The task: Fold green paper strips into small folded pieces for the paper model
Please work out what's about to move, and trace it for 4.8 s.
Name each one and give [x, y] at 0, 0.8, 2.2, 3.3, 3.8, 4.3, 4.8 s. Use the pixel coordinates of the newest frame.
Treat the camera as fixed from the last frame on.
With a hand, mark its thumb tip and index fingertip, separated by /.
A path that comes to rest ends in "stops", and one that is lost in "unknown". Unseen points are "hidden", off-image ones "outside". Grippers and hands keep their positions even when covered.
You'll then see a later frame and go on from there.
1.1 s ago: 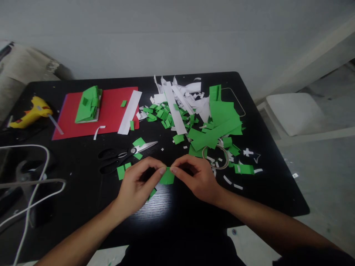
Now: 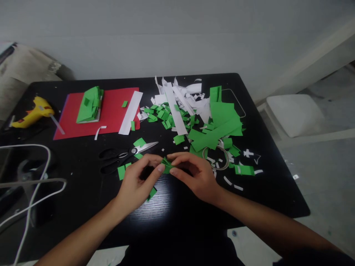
folded green paper strip: [167, 166] [168, 163] [163, 166] [167, 164] [168, 165] [169, 177] [170, 175]
left hand: [163, 166]/[164, 163] [161, 163]/[156, 156] [157, 164]/[155, 157] [166, 172]/[159, 148] [165, 170]/[164, 166] [161, 169]/[166, 172] [161, 169]/[166, 167]
right hand: [170, 172]/[172, 167] [172, 167]/[179, 151] [169, 175]/[170, 159] [168, 177]/[172, 168] [168, 174]/[174, 168] [172, 170]/[172, 169] [177, 165]/[171, 166]

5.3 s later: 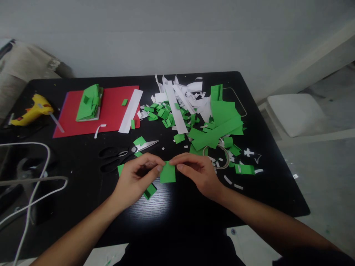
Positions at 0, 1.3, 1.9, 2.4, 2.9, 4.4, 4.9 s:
right hand: [176, 165]/[170, 164] [170, 172]/[169, 163] [169, 170]/[173, 163] [171, 168]/[174, 165] [169, 169]/[176, 164] stops

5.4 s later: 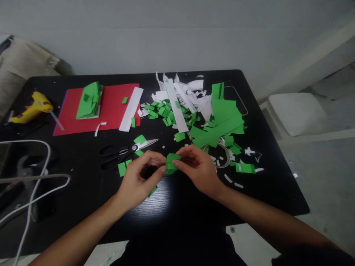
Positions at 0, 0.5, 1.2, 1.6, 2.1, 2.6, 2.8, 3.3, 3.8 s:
right hand: [172, 163]/[177, 157] [170, 166]/[171, 163] [171, 166]/[172, 163] [171, 164]/[172, 156] [167, 168]/[173, 161] [167, 171]/[170, 163] [167, 173]/[170, 163] stops

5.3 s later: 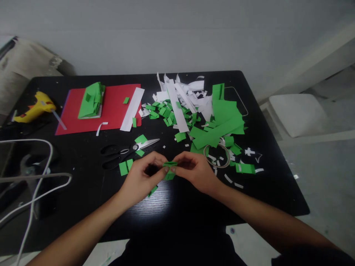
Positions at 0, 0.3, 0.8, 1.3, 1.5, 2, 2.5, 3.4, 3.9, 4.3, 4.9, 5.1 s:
left hand: [168, 167]/[168, 166] [167, 167]/[167, 168] [168, 168]/[167, 168] [166, 167]/[166, 164] [166, 164]/[166, 164] [168, 166]/[164, 174] [167, 166]/[161, 174] [167, 165]/[163, 173] [166, 165]/[162, 172] [166, 163]/[163, 172] [167, 165]/[168, 162] [164, 160]/[162, 163]
right hand: [167, 172]/[172, 165] [168, 172]/[171, 165] [168, 172]/[171, 166] [168, 171]/[172, 169] [168, 169]/[174, 168] [167, 170]/[175, 174] [169, 166]/[175, 175] [167, 170]/[174, 174] [167, 170]/[174, 174] [168, 170]/[175, 175] [169, 169]/[174, 159] [167, 174]/[168, 163]

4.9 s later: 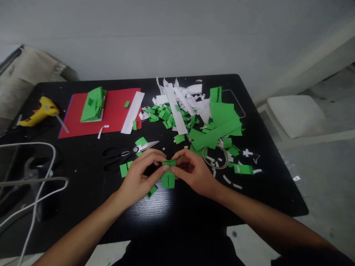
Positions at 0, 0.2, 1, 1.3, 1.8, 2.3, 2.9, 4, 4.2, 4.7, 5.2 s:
folded green paper strip: [169, 172] [165, 168] [176, 163] [181, 163] [185, 161] [186, 148] [192, 137] [184, 143] stops
black-handled scissors: [130, 152] [130, 152] [130, 152] [130, 153] [128, 149] [138, 146] [150, 154] [159, 162] stops
left hand: [166, 166]/[168, 163] [163, 162]/[162, 165] [118, 158]/[117, 155] [118, 161]/[116, 154] [120, 158]/[115, 157] [135, 165]/[131, 158] [149, 169]/[146, 161] [147, 171]/[147, 171] [150, 169]/[147, 172] [150, 169]/[145, 173] [151, 168]/[144, 174]
right hand: [168, 170]/[173, 161] [167, 176]/[167, 164] [174, 158]/[175, 152] [177, 155]/[178, 156] [180, 152]/[175, 149] [184, 147]/[189, 142] [193, 138]/[198, 132] [184, 148]/[190, 142] stops

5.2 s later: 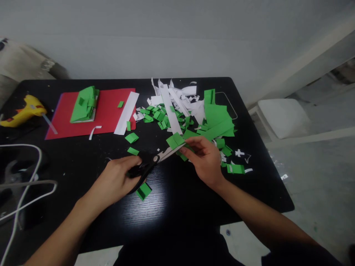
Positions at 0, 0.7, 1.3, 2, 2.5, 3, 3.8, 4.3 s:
folded green paper strip: [178, 145] [177, 145] [175, 146] [174, 147] [173, 149] [172, 150] [177, 154] [175, 155]
black-handled scissors: [152, 162] [151, 162] [150, 162] [150, 161] [151, 161] [151, 161] [142, 154] [134, 141]
left hand: [145, 170]/[138, 176] [143, 169]/[135, 177] [141, 170]/[135, 175] [140, 170]/[138, 171] [141, 169]/[138, 172] [142, 169]/[137, 172] [145, 165]/[133, 169] [130, 153]/[124, 148]
right hand: [179, 149]/[185, 143] [178, 149]/[184, 144] [177, 150]/[181, 144] [176, 151]/[180, 146] [173, 154]/[178, 149] [173, 155]/[178, 150] [175, 150]/[179, 147] [176, 152]/[181, 143]

